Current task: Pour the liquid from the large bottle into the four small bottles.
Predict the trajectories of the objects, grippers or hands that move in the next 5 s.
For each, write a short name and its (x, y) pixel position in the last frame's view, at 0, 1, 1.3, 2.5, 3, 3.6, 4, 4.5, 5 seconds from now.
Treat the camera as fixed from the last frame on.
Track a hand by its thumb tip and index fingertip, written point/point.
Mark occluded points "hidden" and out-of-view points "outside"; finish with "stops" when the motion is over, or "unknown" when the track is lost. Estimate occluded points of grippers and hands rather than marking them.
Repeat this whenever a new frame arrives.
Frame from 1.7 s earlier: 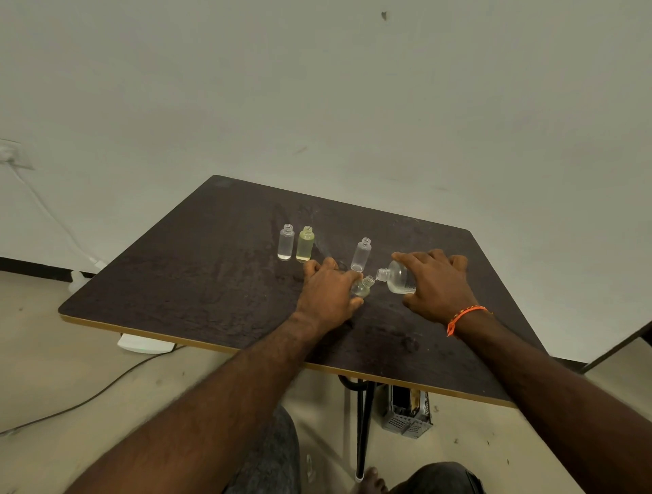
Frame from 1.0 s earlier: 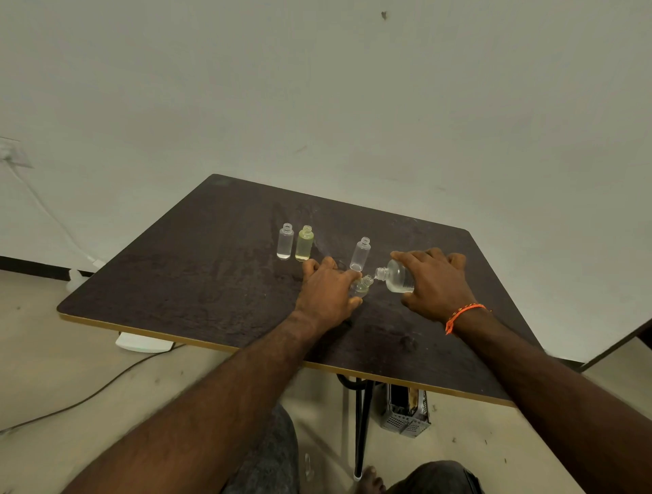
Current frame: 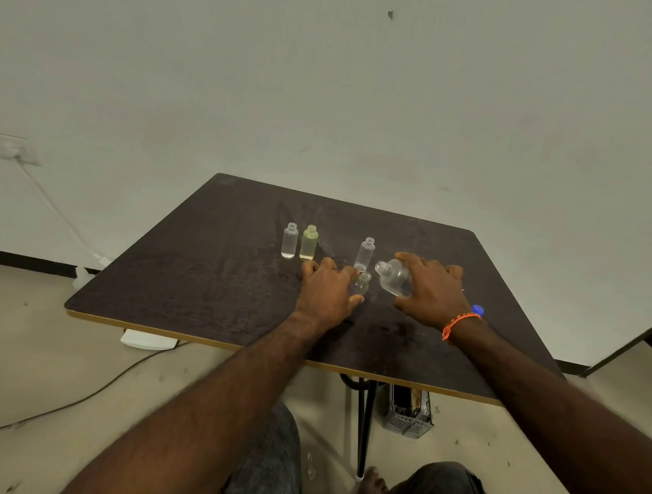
large clear bottle with blue label: (399, 280) (393, 278) (412, 289) (414, 292) (408, 290) (408, 284) (412, 284) stops
small purple bottle: (360, 284) (336, 251) (336, 250) hidden (335, 249) stops
small clear bottle: (365, 254) (365, 254) (365, 254) (357, 290) (358, 293) (366, 289) stops
left hand: (362, 294)/(354, 267) (339, 256)/(333, 238) (342, 258)/(329, 227) (375, 291)/(356, 277) (370, 295)/(357, 281) (373, 295)/(365, 277) stops
right hand: (393, 295)/(398, 253) (384, 289)/(405, 252) (400, 294)/(426, 263) (402, 298)/(428, 270) (397, 292)/(416, 261) (399, 298)/(403, 255) (406, 298)/(405, 254) stops

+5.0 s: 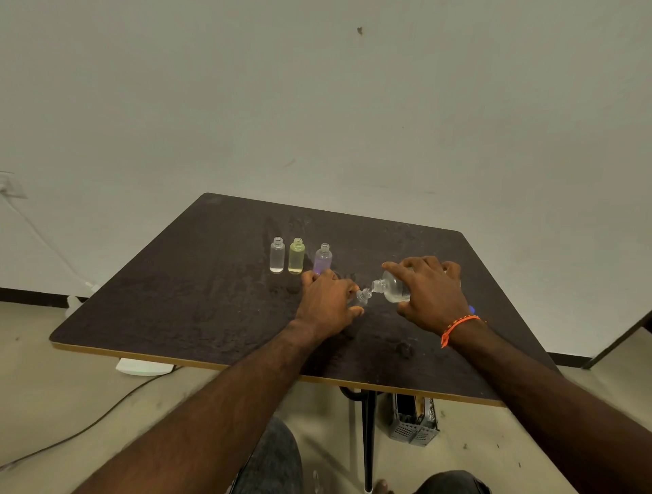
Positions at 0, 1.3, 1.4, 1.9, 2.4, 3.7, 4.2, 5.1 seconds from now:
small clear bottle: (359, 298) (357, 298) (357, 299) (358, 298) (357, 298) (347, 291) (348, 267) (344, 265)
left hand: (364, 307)/(356, 285) (363, 307)/(354, 287) (364, 307)/(355, 287) (364, 306)/(356, 288) (364, 306)/(355, 288) (353, 294)/(344, 276) (353, 270)/(343, 259) (397, 321)/(381, 283)
right hand: (398, 303)/(388, 261) (398, 301)/(388, 261) (398, 301)/(388, 262) (399, 300)/(388, 261) (395, 301)/(386, 261) (389, 296)/(412, 267) stops

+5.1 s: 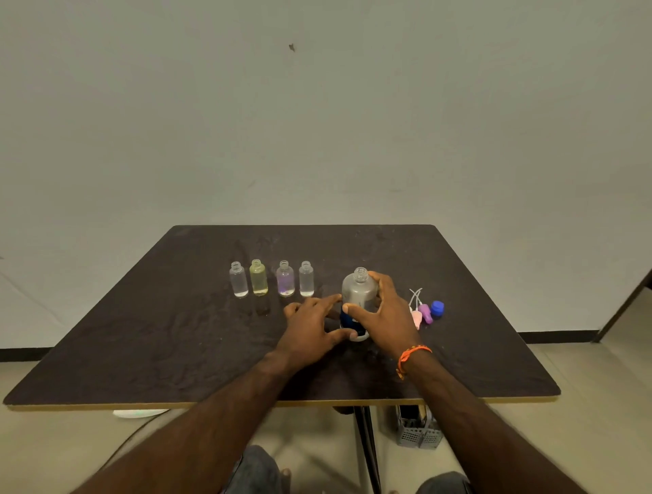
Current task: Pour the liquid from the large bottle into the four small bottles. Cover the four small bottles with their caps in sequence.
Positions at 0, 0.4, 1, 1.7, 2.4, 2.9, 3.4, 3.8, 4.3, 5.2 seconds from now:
large clear bottle with blue label: (359, 303) (360, 282) (404, 254) stops
small clear bottle: (307, 279) (307, 279) (307, 279) (307, 279) (307, 279) (306, 278) (314, 293) (316, 317) stops
pink flip cap: hidden hidden (395, 307) (395, 307) (395, 307) (395, 307) (395, 307) (395, 307) (372, 302) (320, 289)
left hand: (357, 330)/(341, 293) (355, 298)/(349, 280) (393, 273)/(389, 249) (375, 291)/(366, 262) (305, 298)/(296, 268) (305, 285)/(301, 258) (313, 299)/(313, 269) (315, 325)/(314, 294) (317, 323)/(313, 302) (317, 324)/(311, 300)
right hand: (346, 307)/(367, 274) (348, 287)/(366, 258) (395, 256)/(412, 234) (406, 274)/(422, 250) (333, 302)/(336, 281) (308, 278)/(318, 251) (312, 290)/(327, 255) (314, 316)/(330, 275) (368, 306)/(365, 288) (322, 288)/(320, 275)

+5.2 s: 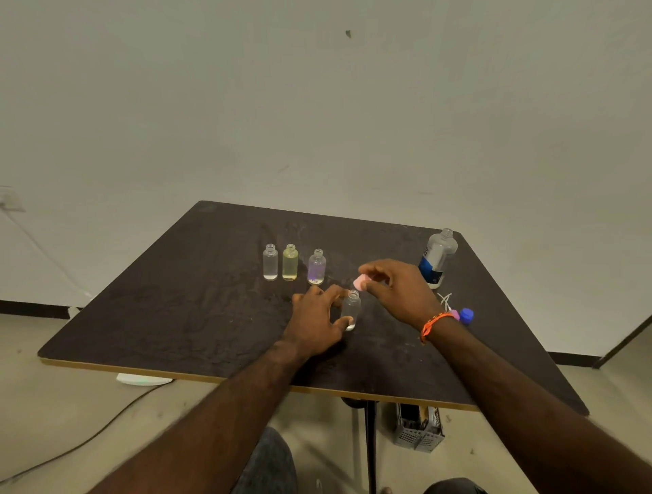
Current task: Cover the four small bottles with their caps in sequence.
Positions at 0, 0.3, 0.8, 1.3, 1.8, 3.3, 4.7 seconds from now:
small clear bottle: (350, 310) (349, 312) (350, 311) (351, 314) (351, 315) (349, 313) (262, 295)
pink flip cap: (361, 282) (354, 294) (352, 290) (355, 290) (356, 291) (355, 291) (262, 275)
left hand: (351, 316)/(347, 292) (351, 317)/(346, 293) (354, 314)/(347, 290) (356, 311)/(347, 300) (351, 314)/(346, 305) (354, 317)/(343, 303) (263, 301)/(253, 296)
right hand: (363, 281)/(361, 268) (354, 292)/(348, 280) (351, 287)/(347, 286) (335, 300)/(354, 270) (336, 308)/(355, 267) (348, 297)/(355, 269) (261, 291)/(266, 280)

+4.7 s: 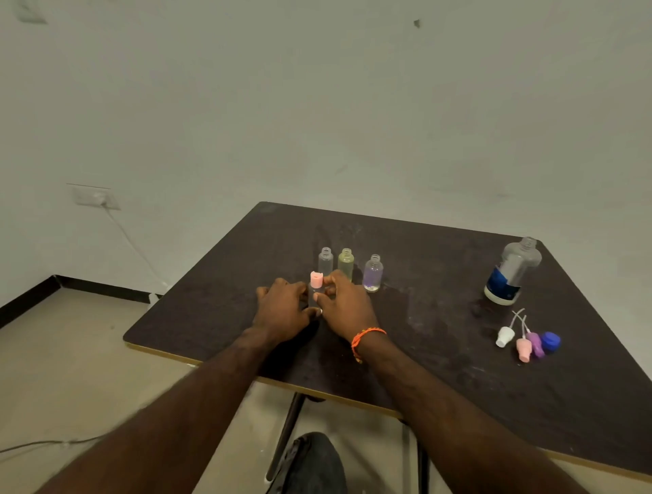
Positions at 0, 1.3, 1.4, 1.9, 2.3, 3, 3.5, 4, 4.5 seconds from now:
small purple bottle: (373, 273) (373, 272) (373, 272) (391, 298) (403, 318) stops
small clear bottle: (316, 298) (299, 285) stops
pink flip cap: (317, 279) (300, 268) stops
white spray cap with tube: (505, 336) (505, 336) (505, 336) (505, 336) (505, 336) (497, 333) (466, 277) (429, 266) (411, 297)
left hand: (316, 305)/(307, 299) (377, 277)/(359, 262) (377, 276)/(360, 264) (394, 304)/(380, 291) (411, 328)/(397, 307) (407, 320)/(399, 296) (408, 322)/(400, 299) (412, 318)/(404, 295) (405, 315)/(405, 305)
right hand: (315, 295)/(320, 284) (389, 286)/(394, 261) (388, 282)/(388, 256) (398, 289)/(395, 285) (416, 312)/(409, 298) (500, 338)/(493, 326) (464, 276)/(464, 267) (423, 269)/(427, 265) (398, 308)/(412, 296)

